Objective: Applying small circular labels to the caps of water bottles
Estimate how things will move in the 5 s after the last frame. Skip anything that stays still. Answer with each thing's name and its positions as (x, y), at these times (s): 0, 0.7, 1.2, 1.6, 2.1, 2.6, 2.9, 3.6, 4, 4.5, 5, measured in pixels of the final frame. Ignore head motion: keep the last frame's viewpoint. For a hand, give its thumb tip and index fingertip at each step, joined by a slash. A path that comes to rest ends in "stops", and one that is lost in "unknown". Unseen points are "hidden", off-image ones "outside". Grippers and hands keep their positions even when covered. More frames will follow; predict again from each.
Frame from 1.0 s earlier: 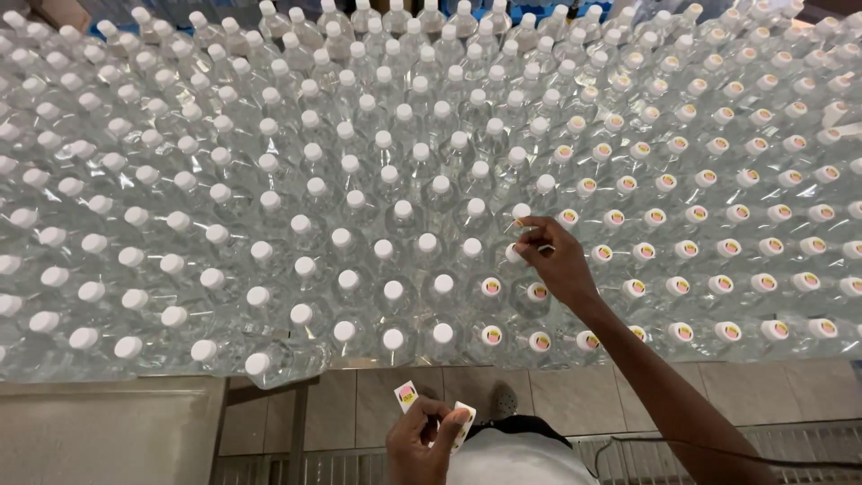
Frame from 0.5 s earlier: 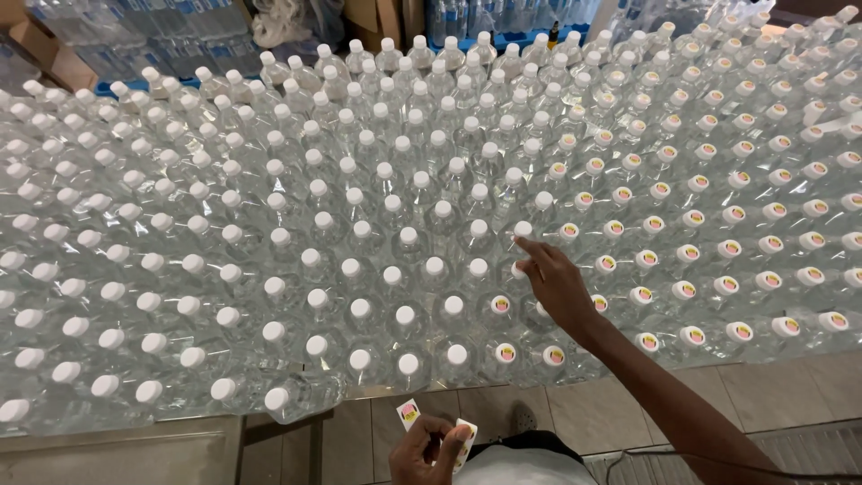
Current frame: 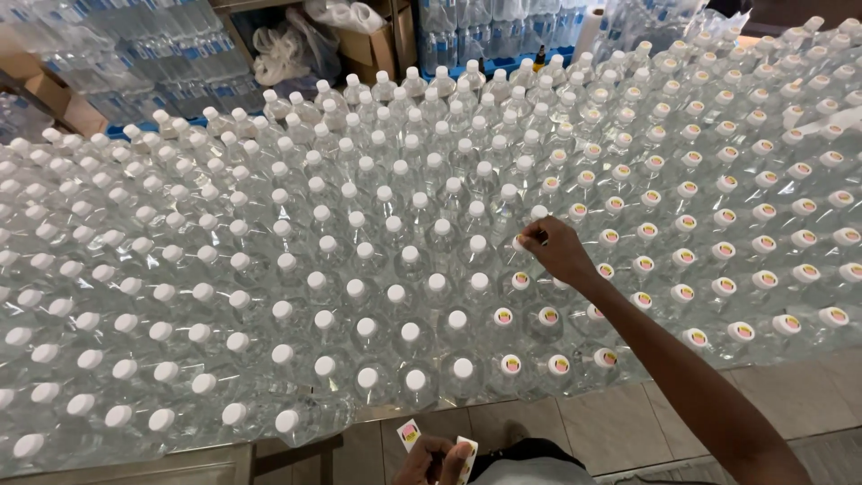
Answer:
white strip of round labels: (483, 448) (497, 438) (512, 433) (513, 432) (525, 427) (531, 434) (535, 432) (558, 429) (555, 420) (531, 413) (501, 402)
round pink and yellow label: hidden hidden hidden hidden hidden hidden hidden hidden (552, 405) (532, 398) (523, 396)
right hand: (519, 239)/(524, 242) (519, 239)/(525, 243) (523, 237)/(528, 244) (519, 241)/(524, 247) (514, 235)/(516, 229) (521, 241)/(524, 246) (520, 242)/(524, 245) (532, 255)/(525, 252) (566, 416)/(554, 399) (542, 400)/(538, 394) (529, 403)/(524, 371)

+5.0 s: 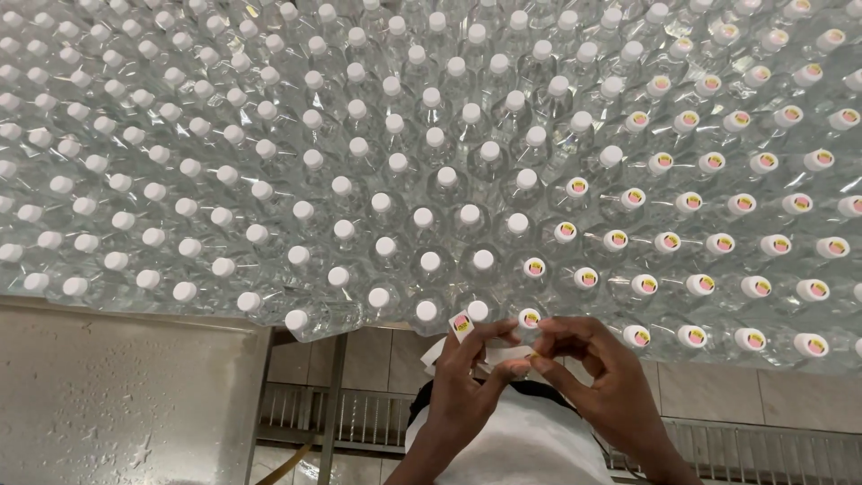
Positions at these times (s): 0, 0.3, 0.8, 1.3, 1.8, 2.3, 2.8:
white strip of round labels: (506, 356) (520, 362) (531, 361) (524, 359) (523, 361) (536, 346) (500, 374)
round pink and yellow label: (532, 356) (534, 332) (546, 322) (542, 326) (558, 290) (563, 277) (633, 106)
round pink and yellow label: hidden (531, 352) (540, 360) (541, 350) (548, 337) (561, 326) (627, 126)
left hand: (524, 362)/(517, 340) (525, 353)/(523, 354) (544, 367)/(515, 369) (535, 361)/(517, 372) (546, 365)/(521, 349) (545, 344)/(526, 356) (507, 360)/(487, 380)
right hand: (537, 364)/(540, 331) (540, 360)/(538, 334) (549, 365)/(552, 323) (551, 360)/(551, 331) (552, 359)/(556, 317) (567, 339)/(567, 309) (623, 136)/(634, 111)

